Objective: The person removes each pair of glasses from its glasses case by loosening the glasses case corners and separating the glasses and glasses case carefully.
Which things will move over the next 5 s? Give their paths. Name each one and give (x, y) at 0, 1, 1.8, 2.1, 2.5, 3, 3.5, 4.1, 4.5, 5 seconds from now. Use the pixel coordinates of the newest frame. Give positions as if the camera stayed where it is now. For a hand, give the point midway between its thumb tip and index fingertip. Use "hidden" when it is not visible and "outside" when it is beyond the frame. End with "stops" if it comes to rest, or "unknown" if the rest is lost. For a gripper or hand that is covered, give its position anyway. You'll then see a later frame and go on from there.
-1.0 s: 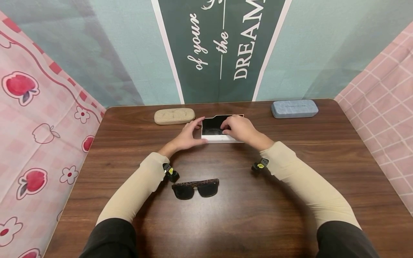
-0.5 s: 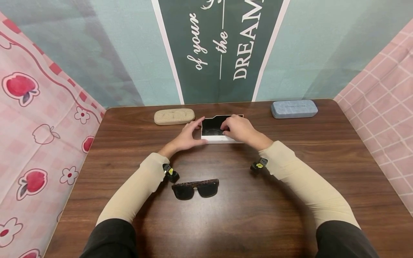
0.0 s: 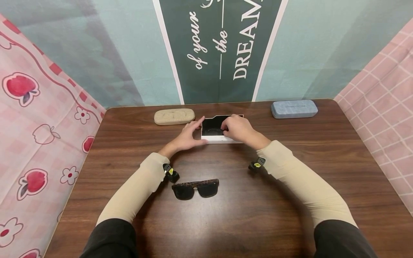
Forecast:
brown rectangular sunglasses: (219, 131) (219, 130) (221, 127) (222, 124) (223, 122) (225, 125) (229, 132) (233, 142) (237, 152) (244, 164)
right hand: (229, 132) (229, 131) (228, 124) (229, 122) (229, 119) (231, 122) (237, 130) (242, 141) (248, 151) (254, 163)

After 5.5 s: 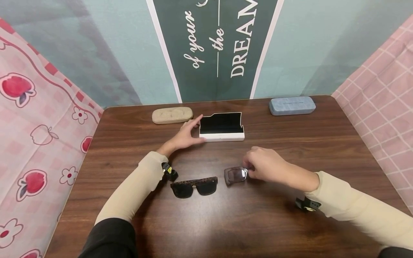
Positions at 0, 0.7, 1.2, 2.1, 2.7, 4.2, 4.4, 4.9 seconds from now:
right hand: (255, 173) (256, 177) (255, 177) (251, 175) (250, 176) (240, 137) (241, 129) (246, 112)

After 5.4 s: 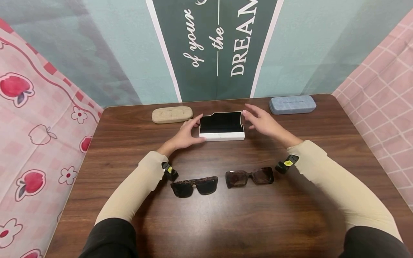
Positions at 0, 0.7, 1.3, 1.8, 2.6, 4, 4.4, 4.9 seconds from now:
right hand: (249, 107) (247, 110) (247, 111) (246, 115) (245, 122) (245, 130) stops

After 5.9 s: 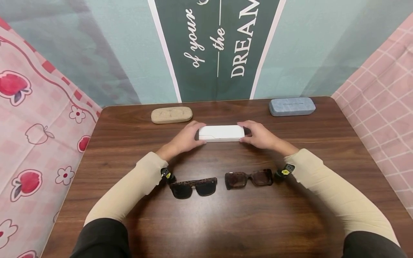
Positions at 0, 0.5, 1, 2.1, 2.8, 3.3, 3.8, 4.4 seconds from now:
white glasses case: (221, 133) (222, 128) (222, 119) (224, 112) stops
left hand: (210, 134) (210, 128) (210, 119) (212, 110) (213, 113) stops
right hand: (244, 131) (245, 125) (245, 116) (245, 108) (245, 109) (245, 109) (245, 108) (262, 98)

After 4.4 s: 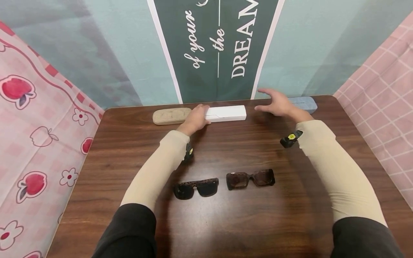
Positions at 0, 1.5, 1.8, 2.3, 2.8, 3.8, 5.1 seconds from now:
blue glasses case: (301, 105) (301, 105) (291, 106) (292, 106) (292, 107) (292, 111) (276, 116)
left hand: (214, 114) (214, 114) (214, 114) (214, 113) (214, 113) (214, 112) (234, 113)
right hand: (262, 98) (304, 97) (306, 101) (309, 104) (310, 106) (309, 110) (292, 114)

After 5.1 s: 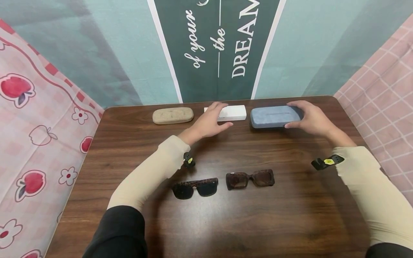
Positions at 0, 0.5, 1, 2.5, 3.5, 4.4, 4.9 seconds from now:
blue glasses case: (276, 118) (259, 122) (250, 125) (226, 138) stops
left hand: (235, 113) (244, 120) (239, 125) (215, 139) stops
right hand: (292, 115) (275, 120) (266, 124) (242, 138) stops

